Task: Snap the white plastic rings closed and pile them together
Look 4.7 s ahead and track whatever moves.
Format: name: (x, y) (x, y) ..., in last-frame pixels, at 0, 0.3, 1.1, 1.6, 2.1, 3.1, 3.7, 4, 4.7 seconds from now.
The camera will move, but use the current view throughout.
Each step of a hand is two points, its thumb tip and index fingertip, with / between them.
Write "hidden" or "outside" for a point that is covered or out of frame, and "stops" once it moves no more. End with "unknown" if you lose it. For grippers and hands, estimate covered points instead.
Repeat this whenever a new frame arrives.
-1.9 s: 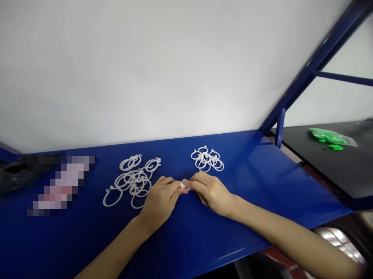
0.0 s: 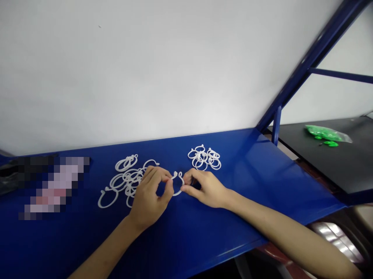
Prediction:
white plastic ring: (176, 184) (183, 182) (189, 175) (213, 152) hidden hidden hidden hidden hidden
white plastic ring: (150, 167) (150, 167) (150, 167) (152, 165) (162, 167) (177, 183) (179, 187) (178, 184) (213, 153)
left hand: (169, 178)/(169, 186) (176, 181)/(173, 188) (178, 179)/(177, 182) (156, 171)/(161, 164) (165, 172)/(173, 165) (177, 176)/(178, 178) (175, 182)/(179, 186) (178, 179)/(180, 181) (152, 175)/(156, 171)
right hand: (181, 188)/(185, 184) (187, 178)/(187, 175) (191, 169)/(190, 170) (213, 145)/(210, 147) (214, 142)/(212, 143) (187, 181)/(182, 181) (188, 188)/(181, 188) (186, 183)/(181, 181) (210, 147)/(209, 148)

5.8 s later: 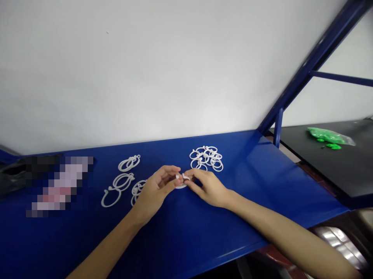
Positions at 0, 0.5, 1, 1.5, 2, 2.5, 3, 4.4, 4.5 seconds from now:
white plastic ring: (181, 182) (178, 189) (181, 185) (184, 189) (183, 183) (182, 188) (210, 156) hidden hidden
left hand: (180, 177)/(179, 172) (175, 186)/(183, 189) (178, 181)/(179, 186) (179, 184)/(180, 191) (178, 180)/(178, 185) (177, 185)/(179, 194) (159, 179)/(167, 173) (175, 177)/(177, 176) (173, 177)/(177, 172)
right hand: (186, 183)/(182, 177) (184, 199)/(176, 200) (188, 185)/(183, 187) (189, 184)/(183, 187) (189, 180)/(185, 181) (190, 189)/(183, 190) (208, 158)/(206, 156) (181, 190)/(184, 190) (182, 191)/(183, 192)

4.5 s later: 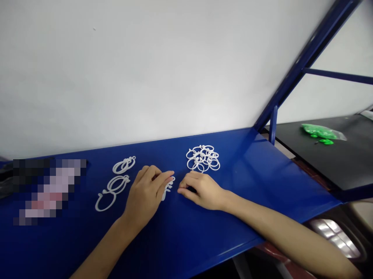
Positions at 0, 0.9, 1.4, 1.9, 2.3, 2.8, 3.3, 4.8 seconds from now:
white plastic ring: (166, 189) (156, 187) (152, 173) (159, 182) (174, 190) (181, 188) (185, 180) hidden
left hand: (169, 177)/(173, 173) (161, 174)/(158, 178) (153, 167)/(153, 161) (166, 173)/(165, 177) (176, 178)/(171, 185) (179, 184)/(180, 187) (173, 181)/(178, 174) (172, 178)/(175, 180)
right hand: (179, 191)/(180, 192) (180, 189)/(180, 191) (180, 190)/(180, 191) (174, 203)/(177, 198) (180, 187)/(184, 191) (185, 186)/(183, 190) (188, 177)/(184, 178) (186, 177)/(183, 170)

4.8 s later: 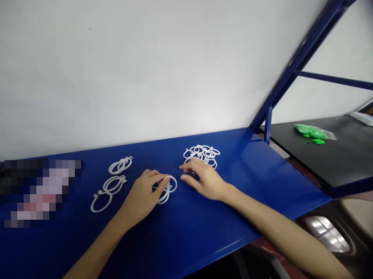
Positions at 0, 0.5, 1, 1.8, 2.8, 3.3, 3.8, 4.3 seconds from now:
white plastic ring: (170, 184) (176, 183) (175, 185) (177, 182) (174, 180) (174, 186) (207, 156) (218, 158)
left hand: (169, 178)/(172, 180) (175, 189)/(177, 187) (178, 191)/(174, 179) (174, 187)/(177, 175) (171, 176)/(173, 172) (173, 180)/(170, 182) (169, 182)/(175, 170) (164, 181)/(168, 176)
right hand: (182, 176)/(180, 170) (180, 180)/(180, 179) (182, 181)/(176, 176) (184, 177)/(177, 174) (182, 181)/(176, 177) (182, 186)/(175, 188) (201, 153)/(200, 153) (219, 154)/(216, 152)

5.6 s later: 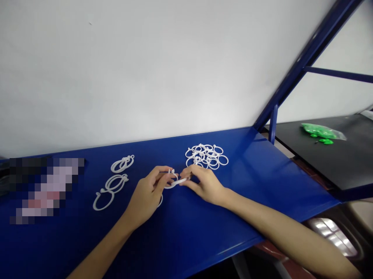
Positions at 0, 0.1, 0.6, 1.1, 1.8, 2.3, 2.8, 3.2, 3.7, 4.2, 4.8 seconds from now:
white plastic ring: (177, 181) (180, 179) (180, 180) (179, 182) (177, 181) (177, 188) (224, 151) (223, 151) hidden hidden hidden
white plastic ring: hidden hidden hidden hidden hidden (165, 178) (165, 178) (167, 181) (175, 181) (177, 179) (177, 186)
left hand: (171, 173)/(171, 171) (172, 175)/(174, 174) (172, 176)/(176, 175) (170, 175)/(173, 174) (171, 177)/(171, 173) (174, 184)/(175, 187) (164, 176)/(165, 170) (164, 176)/(162, 179) (169, 176)/(166, 181) (175, 177)/(172, 178) (173, 182)/(177, 182)
right hand: (181, 182)/(182, 180) (182, 179)/(182, 178) (183, 177)/(184, 175) (185, 184)/(184, 187) (182, 184)/(181, 177) (183, 190)/(181, 193) (223, 145)/(221, 143) (226, 148)/(224, 147) (182, 183)/(180, 177) (182, 180)/(183, 178) (185, 186)/(182, 190)

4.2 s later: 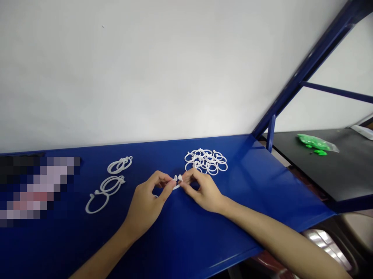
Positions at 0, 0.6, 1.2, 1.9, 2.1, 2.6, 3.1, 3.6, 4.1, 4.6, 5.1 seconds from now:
white plastic ring: (177, 183) (176, 191) (212, 156) hidden hidden hidden hidden hidden hidden hidden hidden
white plastic ring: (153, 204) (153, 204) (153, 204) (170, 191) (174, 197) (177, 187) (179, 192) (222, 165) (223, 168) stops
white plastic ring: hidden hidden hidden hidden hidden (125, 163) (125, 163) (126, 164) (127, 166) (168, 180) (168, 197)
left hand: (174, 181)/(171, 182) (172, 186)/(176, 186) (152, 189)/(166, 180) (166, 184)/(165, 186) (172, 187)/(174, 189) (173, 182)/(174, 187) (176, 189)/(172, 200) (140, 169)/(137, 158) (137, 169)/(138, 168) (160, 174)/(161, 171) (169, 184)/(175, 181)
right hand: (181, 185)/(182, 182) (184, 191)/(180, 195) (211, 150)/(209, 150) (213, 147)/(212, 148) (181, 196)/(182, 185) (183, 188)/(179, 182) (183, 191)/(177, 192) (224, 160)/(219, 163) (221, 157)/(218, 156) (180, 194)/(179, 180) (175, 205)/(179, 194)

